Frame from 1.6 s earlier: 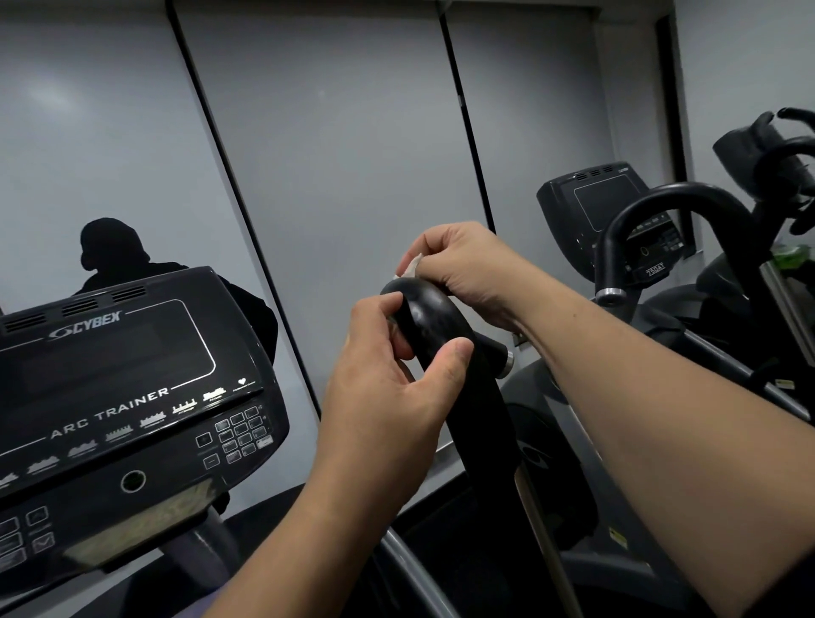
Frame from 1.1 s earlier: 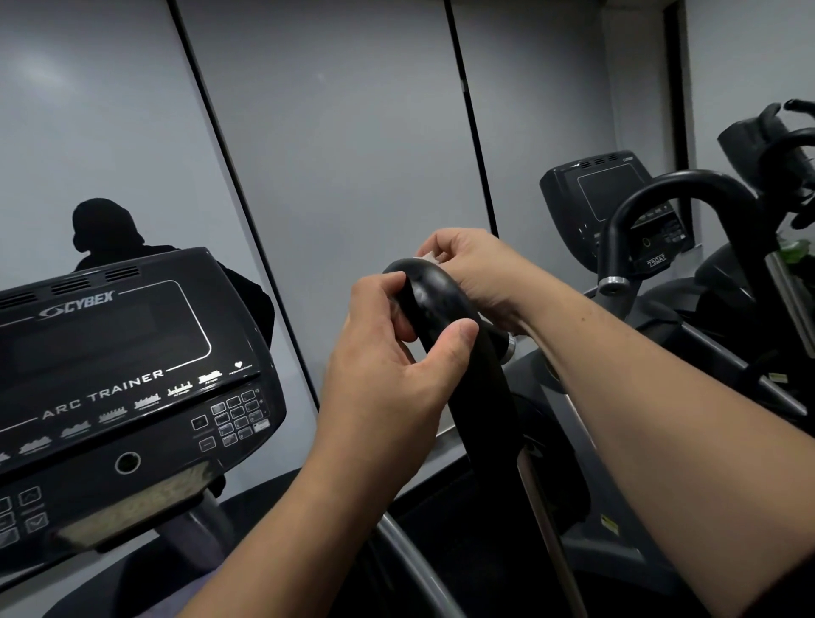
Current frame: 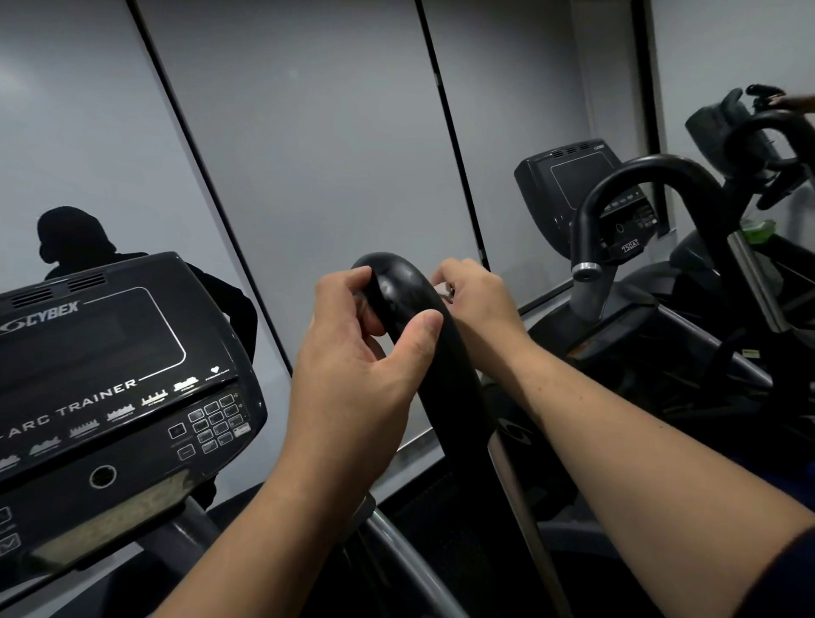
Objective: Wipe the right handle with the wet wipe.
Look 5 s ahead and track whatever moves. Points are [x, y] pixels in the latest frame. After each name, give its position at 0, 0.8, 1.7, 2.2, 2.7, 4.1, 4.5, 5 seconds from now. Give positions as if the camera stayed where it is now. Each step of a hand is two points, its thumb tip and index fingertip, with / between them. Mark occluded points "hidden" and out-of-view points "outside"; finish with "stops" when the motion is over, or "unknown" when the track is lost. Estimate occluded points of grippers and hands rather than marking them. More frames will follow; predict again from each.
crumpled white wet wipe: [447, 292] [456, 318] [491, 325] [498, 332] [494, 331] hidden hidden [434, 284]
right hand: [426, 291]/[437, 301] [448, 319]/[451, 326] [487, 327]/[485, 329] [495, 327]/[496, 333] [491, 327]/[490, 330] [459, 316]/[447, 324] [429, 293]/[437, 314] [444, 298]/[428, 300]

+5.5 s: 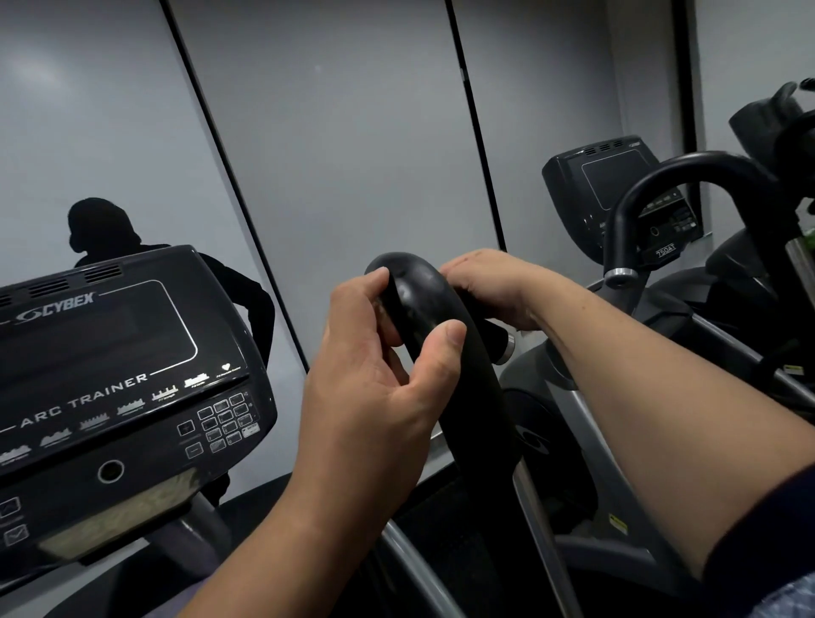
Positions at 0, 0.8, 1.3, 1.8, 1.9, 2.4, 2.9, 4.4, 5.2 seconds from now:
crumpled white wet wipe: hidden hidden hidden [367, 268] [366, 271] [358, 290] [362, 305] [351, 290] [419, 366]
left hand: [456, 327]/[415, 277] [458, 328]/[414, 277] [459, 331]/[420, 279] [461, 332]/[417, 274] [461, 331]/[418, 273] [457, 327]/[409, 270] [457, 368]/[381, 274] [362, 403]/[363, 356] [360, 381]/[374, 348]
right hand: [452, 301]/[453, 313] [389, 232]/[396, 290] [373, 223]/[391, 283] [357, 218]/[379, 292] [350, 220]/[373, 293] [326, 284]/[346, 301] [358, 280]/[336, 310] [351, 266]/[351, 274] [420, 369]/[429, 379]

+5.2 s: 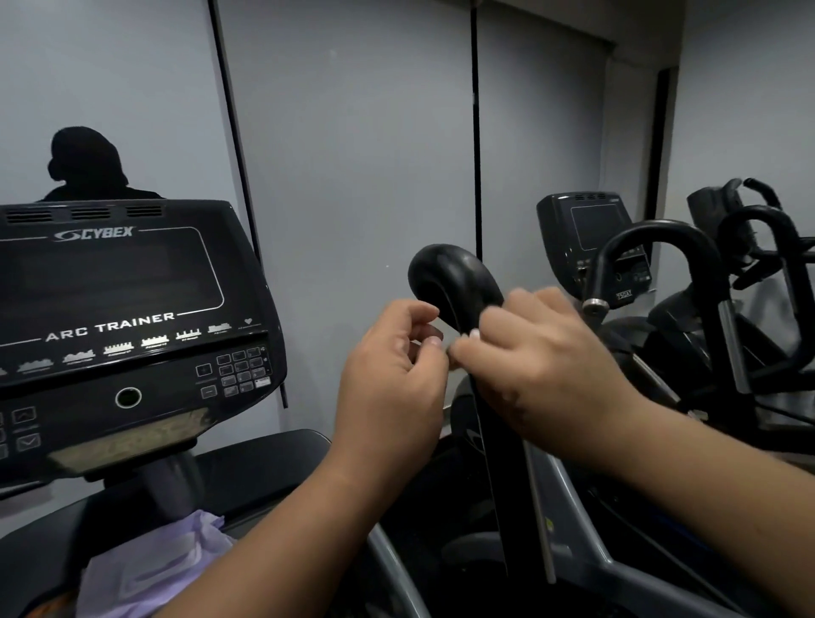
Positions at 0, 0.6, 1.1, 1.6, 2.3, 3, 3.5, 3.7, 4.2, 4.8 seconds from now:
crumpled white wet wipe: [472, 336] [450, 361] [427, 249] [443, 249] [489, 354] [512, 400] [520, 450] [519, 399] [535, 440] [527, 395]
left hand: [436, 337]/[448, 315] [412, 331]/[422, 317] [483, 368]/[470, 316] [504, 356]/[437, 229] [472, 346]/[494, 301] [497, 375]/[513, 314] [506, 380]/[514, 305] stops
right hand: [475, 338]/[478, 347] [461, 346]/[482, 360] [442, 236]/[436, 243] [453, 226]/[449, 235] [521, 360]/[511, 352] [540, 397]/[530, 406] [525, 468]/[520, 460] [527, 421]/[521, 409] [535, 462]/[529, 439] [527, 413]/[521, 409]

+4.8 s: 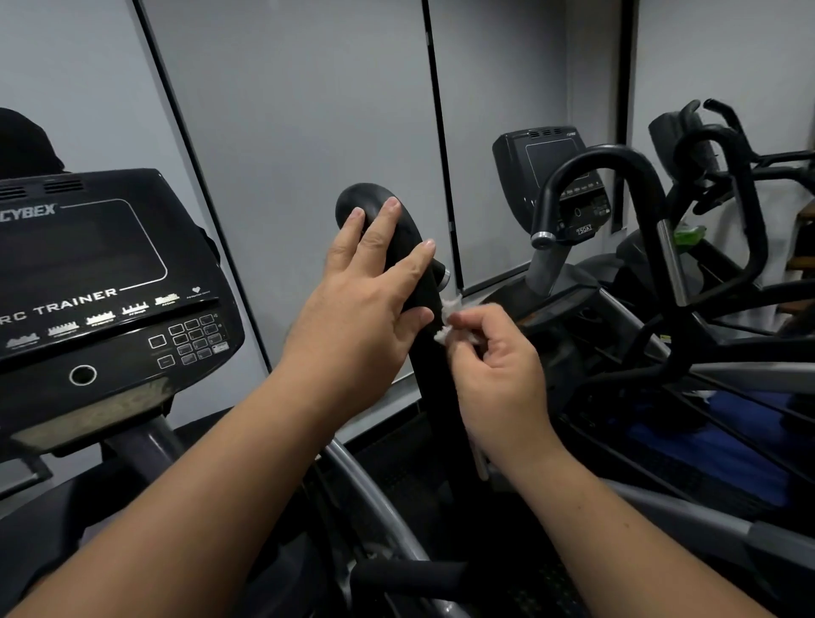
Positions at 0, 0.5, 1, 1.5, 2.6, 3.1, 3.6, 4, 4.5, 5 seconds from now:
crumpled white wet wipe: [451, 320] [454, 334] [452, 365] [437, 375] [451, 342] [454, 368] [458, 434] [449, 419] [447, 395] [477, 452]
left hand: [425, 307]/[427, 236] [426, 308]/[431, 236] [424, 309]/[426, 236] [408, 294]/[427, 241] [415, 310]/[429, 240] [440, 325]/[411, 315] [449, 329]/[424, 327] [450, 329]/[423, 324] stops
right hand: [453, 337]/[444, 333] [453, 333]/[441, 328] [458, 386]/[449, 374] [431, 382]/[444, 388] [445, 343]/[438, 352] [447, 385]/[438, 397] [436, 438]/[468, 379] [428, 426]/[465, 361] [430, 401]/[451, 348] [457, 457]/[442, 432]

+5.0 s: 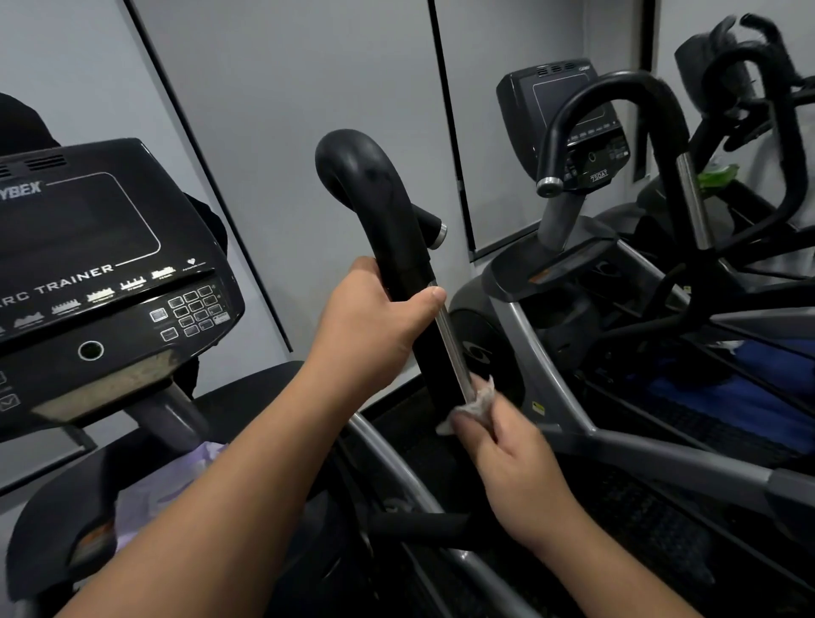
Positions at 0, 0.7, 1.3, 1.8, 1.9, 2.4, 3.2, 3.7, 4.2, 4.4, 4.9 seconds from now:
crumpled white wet wipe: [474, 408] [478, 430] [480, 462] [481, 462] [483, 461] [488, 465] [475, 468] [469, 468] [497, 499] [497, 484] [500, 529]
left hand: [439, 281]/[410, 275] [437, 279]/[410, 275] [438, 279]/[410, 274] [464, 345]/[440, 347] [466, 355]/[440, 356] [424, 414]/[441, 413] [461, 486]/[473, 459] [469, 470]/[464, 459] [503, 497]/[479, 515] [504, 487]/[480, 511] [497, 539]/[484, 537]
right hand: [452, 413]/[438, 389] [485, 417]/[479, 449] [484, 464]/[488, 419] [491, 451]/[460, 447] [496, 449]/[462, 453] [501, 449]/[491, 454] [494, 491]/[484, 456] [491, 489]/[505, 464] [510, 517]/[504, 496] [520, 529]/[505, 504] [519, 540]/[509, 518]

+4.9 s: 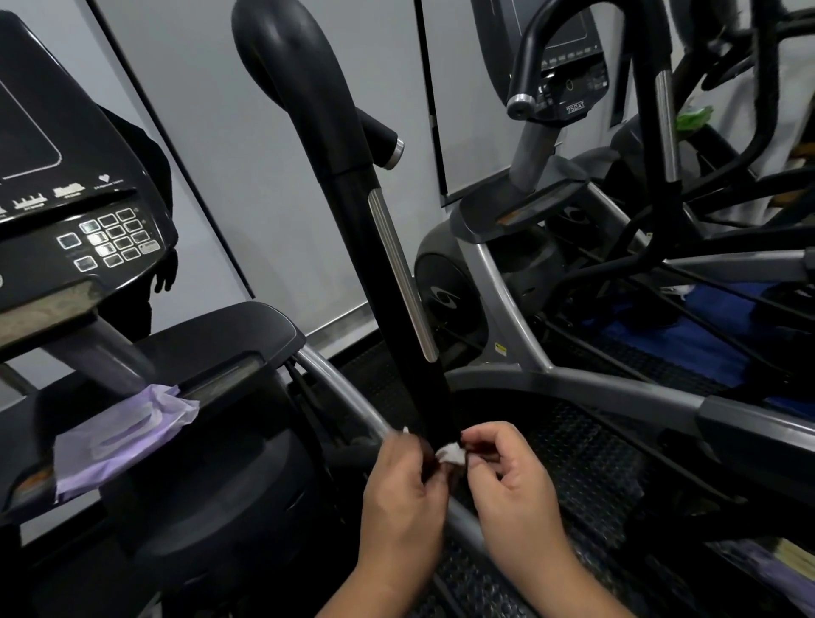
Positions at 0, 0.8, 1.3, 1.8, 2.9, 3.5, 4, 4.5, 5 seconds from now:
crumpled white wet wipe: [450, 454] [412, 438] [419, 440] [419, 436] [395, 451] [407, 443] [409, 445] [384, 441] [378, 458]
left hand: [447, 463]/[433, 461] [418, 434]/[427, 431] [416, 456]/[442, 447] [411, 459]/[431, 438] [391, 459]/[406, 448] [395, 458]/[416, 436] [405, 444]/[424, 440] [373, 450]/[393, 429] [380, 463]/[383, 459]
right hand: [468, 463]/[458, 442] [422, 403]/[433, 373] stops

